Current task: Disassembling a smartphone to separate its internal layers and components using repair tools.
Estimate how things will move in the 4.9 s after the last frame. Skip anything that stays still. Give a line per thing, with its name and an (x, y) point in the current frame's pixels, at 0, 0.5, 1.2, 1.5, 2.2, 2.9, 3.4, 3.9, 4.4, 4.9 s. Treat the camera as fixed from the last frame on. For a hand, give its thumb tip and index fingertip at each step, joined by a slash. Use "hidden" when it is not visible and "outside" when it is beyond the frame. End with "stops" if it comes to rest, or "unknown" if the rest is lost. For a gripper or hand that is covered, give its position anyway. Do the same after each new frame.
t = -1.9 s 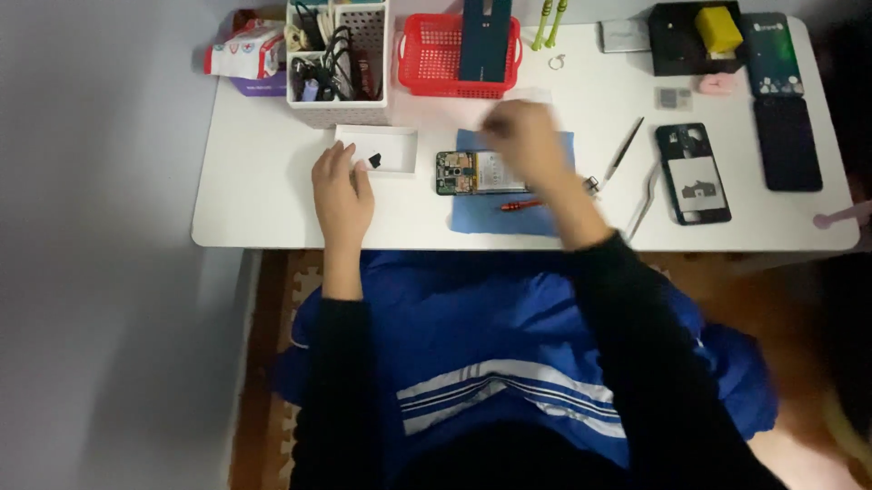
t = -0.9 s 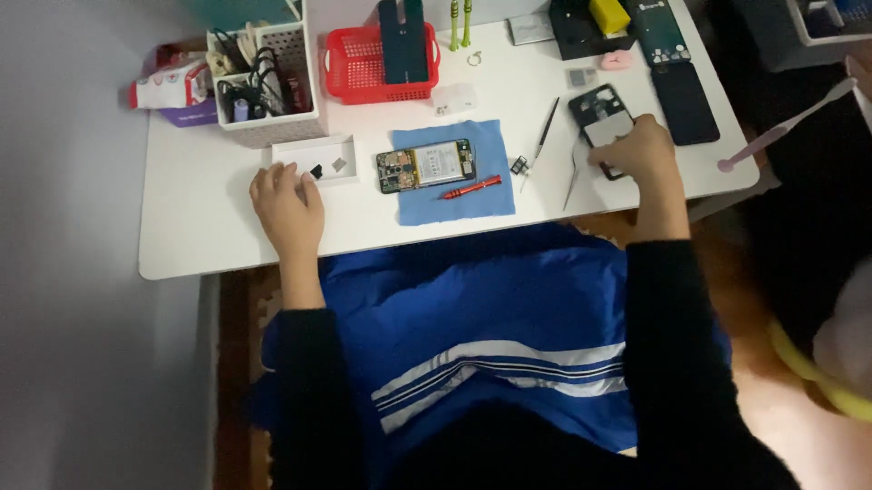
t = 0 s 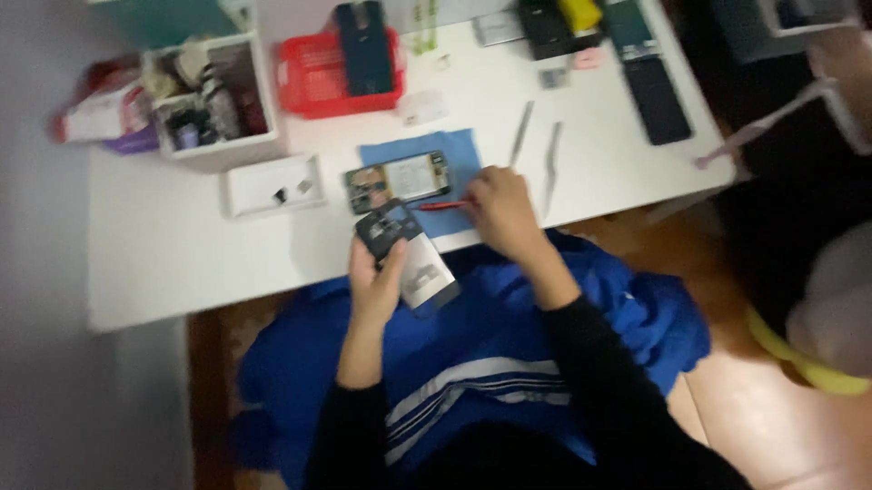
black phone mid-frame with blue edge: (407, 257) (396, 238) (416, 235) (406, 241) (421, 233) (432, 230) (443, 233) (426, 240) (414, 240) (420, 250)
red precision screwdriver: (446, 206) (504, 170) (509, 157) (488, 163) (491, 155) (491, 155) (491, 155) (491, 155) (507, 148) (481, 193)
left hand: (404, 242)/(386, 224) (389, 227)/(354, 182) (406, 225)/(384, 180) (405, 226)/(375, 186) (429, 248)/(397, 210) (440, 249)/(414, 208) (442, 259)/(431, 220) (429, 243)/(411, 206) (415, 240)/(390, 204) (421, 262)/(387, 224)
right hand: (462, 204)/(471, 198) (516, 178)/(515, 180) (521, 164)/(521, 171) (503, 171)/(511, 179) (449, 217)/(452, 216) (455, 211)/(458, 218) (464, 208)/(465, 219) (548, 158)/(544, 147) (537, 161)/(539, 159) (524, 207)/(533, 193)

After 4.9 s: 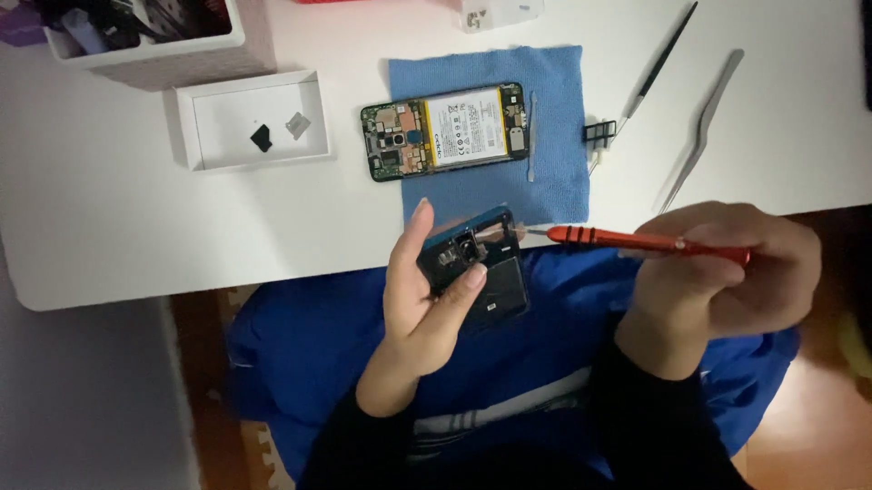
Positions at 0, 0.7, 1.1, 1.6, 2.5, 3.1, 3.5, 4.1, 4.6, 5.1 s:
black phone mid-frame with blue edge: (477, 268) (475, 272) (467, 254) (470, 268) (460, 278) (457, 274) (432, 241) (398, 240) stops
red precision screwdriver: (640, 244) (634, 244) (590, 246) (559, 208) (566, 224) (560, 228) (635, 165) (617, 172) (552, 201) (551, 204)
left hand: (475, 279)/(426, 213) (477, 289)/(420, 229) (470, 268)/(421, 218) (472, 244)/(420, 176) (458, 246)/(415, 177) (454, 243)/(411, 183) (420, 257)/(413, 214) (426, 242)/(460, 210) stops
right hand: (707, 267)/(712, 221) (699, 264)/(711, 232) (633, 253)/(633, 255) (590, 188)/(564, 159) (567, 190)/(575, 168) (563, 203)/(566, 171) (655, 152)/(637, 131) (599, 162)/(603, 146) (539, 177)/(543, 177) (538, 182)/(544, 178)

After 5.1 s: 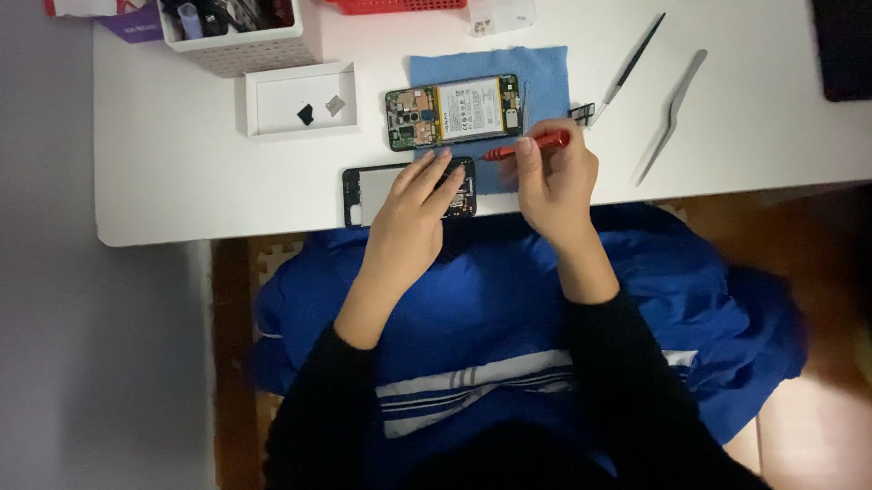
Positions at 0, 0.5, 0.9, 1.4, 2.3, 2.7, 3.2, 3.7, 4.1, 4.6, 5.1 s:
black phone mid-frame with blue edge: (409, 192) (409, 192) (410, 191) (410, 191) (410, 190) (411, 190) (410, 192) (406, 190) (414, 201) (486, 250) (486, 243)
red precision screwdriver: (526, 146) (525, 146) (526, 145) (527, 145) (527, 146) (527, 148) (523, 150) (567, 113) (629, 92) (598, 103) (598, 103)
silver tweezers: (672, 116) (672, 116) (672, 116) (672, 116) (672, 116) (672, 116) (672, 116) (672, 116) (672, 116) (672, 116) (699, 107)
left hand: (433, 204)/(463, 169) (435, 202)/(463, 169) (435, 202)/(463, 169) (435, 201)/(464, 168) (435, 201)/(466, 169) (435, 200)/(466, 168) (435, 201)/(464, 169) (428, 190)/(460, 164) (420, 210)/(474, 172) (499, 244)/(515, 209) (514, 258)/(528, 210)
right hand: (521, 137)/(527, 137) (520, 137)/(523, 138) (522, 134)/(527, 138) (525, 134)/(530, 137) (523, 135)/(528, 140) (525, 136)/(530, 138) (524, 138)/(528, 143) (568, 118)/(569, 112) (626, 95)/(626, 63) (667, 104)/(673, 89) (692, 140)/(676, 158)

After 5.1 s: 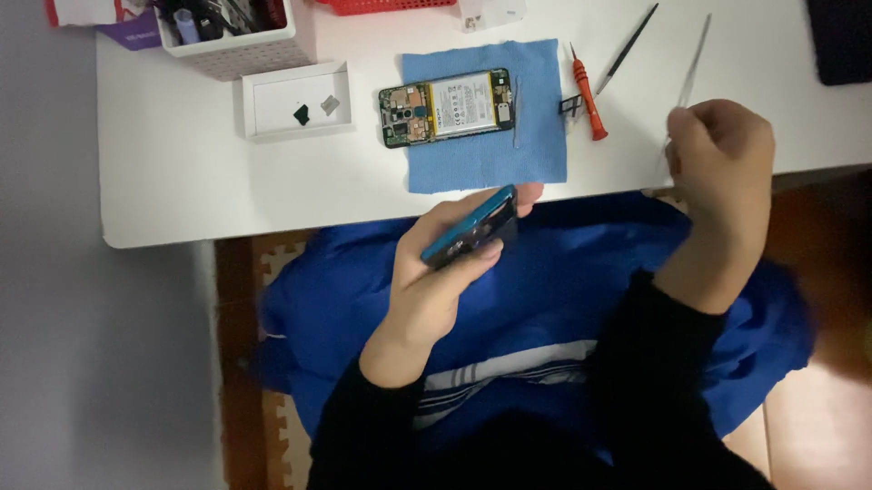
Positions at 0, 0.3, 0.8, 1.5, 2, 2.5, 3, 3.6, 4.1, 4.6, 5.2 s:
black phone mid-frame with blue edge: (471, 230) (488, 217) (479, 208) (478, 204) (467, 204) (473, 188) (479, 206) (450, 201) stops
silver tweezers: (687, 93) (609, 88) (580, 142) (582, 142) (566, 201) (588, 153) (570, 131) (749, 75) (686, 89) (643, 101) (643, 101)
left hand: (499, 244)/(512, 196) (490, 208)/(492, 161) (483, 186)/(481, 155) (493, 196)/(485, 150) (493, 201)/(492, 157) (486, 201)/(495, 162) (523, 227)/(503, 160) (507, 224)/(496, 167) (503, 211)/(496, 167) (507, 214)/(489, 167) (502, 211)/(488, 168)
right hand: (682, 127)/(667, 145) (616, 108)/(603, 117) (550, 123)/(532, 136) (541, 124)/(525, 140) (511, 178)/(521, 163) (576, 134)/(555, 165) (567, 124)/(544, 166) (733, 92)/(731, 154) (681, 110)/(689, 132) (590, 99)/(600, 126) (522, 124)/(533, 138)

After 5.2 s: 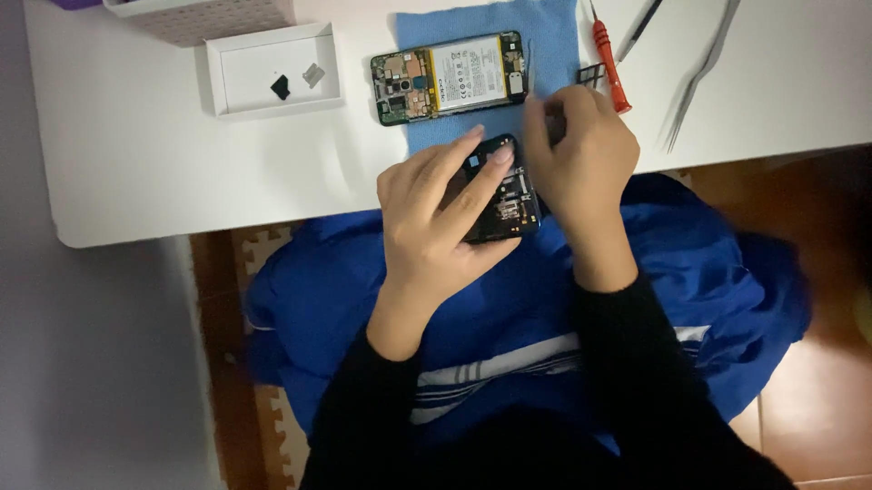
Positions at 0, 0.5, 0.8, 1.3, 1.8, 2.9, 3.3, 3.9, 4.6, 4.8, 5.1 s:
black phone mid-frame with blue edge: (463, 195) (464, 195) (465, 195) (467, 196) (468, 195) (473, 220) (478, 222) (504, 211) (495, 205) stops
left hand: (517, 202)/(506, 155) (519, 200)/(505, 154) (521, 200)/(505, 154) (522, 204)/(505, 157) (524, 210)/(505, 154) (473, 209)/(509, 164) (478, 216)/(507, 174) (513, 247)/(527, 183) (510, 232)/(523, 183) stops
right hand: (535, 98)/(546, 115) (533, 122)/(527, 132) (535, 125)/(522, 134) (531, 127)/(519, 138) (540, 137)/(516, 133) (543, 155)/(541, 149) (537, 162)/(541, 156) (556, 170)/(558, 170) (549, 157)/(554, 156) (549, 157)/(549, 165) (565, 145)/(554, 167)

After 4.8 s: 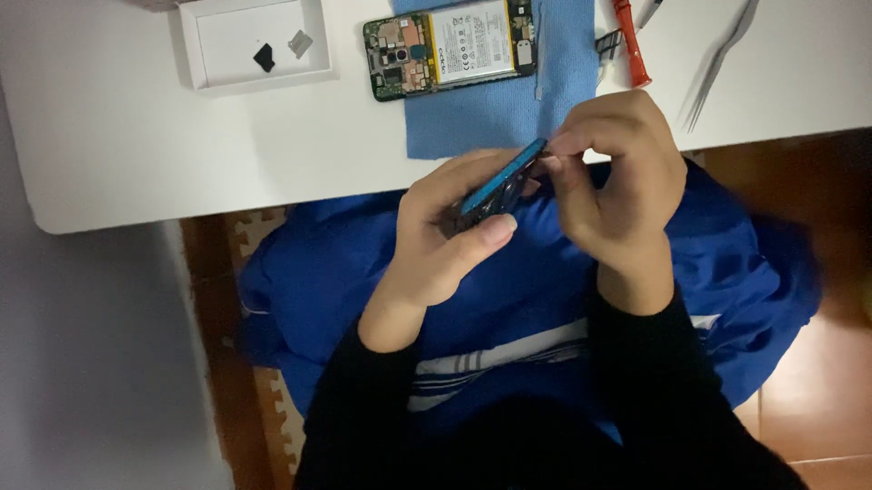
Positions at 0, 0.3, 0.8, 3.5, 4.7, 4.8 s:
black phone mid-frame with blue edge: (497, 192) (500, 194) (504, 197) (402, 168) (398, 169) (392, 165)
left hand: (510, 221)/(530, 161) (509, 221)/(528, 167) (526, 223)/(530, 157) (476, 188)/(449, 115) (471, 188)/(445, 116) (468, 185)/(442, 116)
right hand: (560, 137)/(560, 146) (579, 123)/(565, 148) (560, 129)/(555, 146) outside unknown

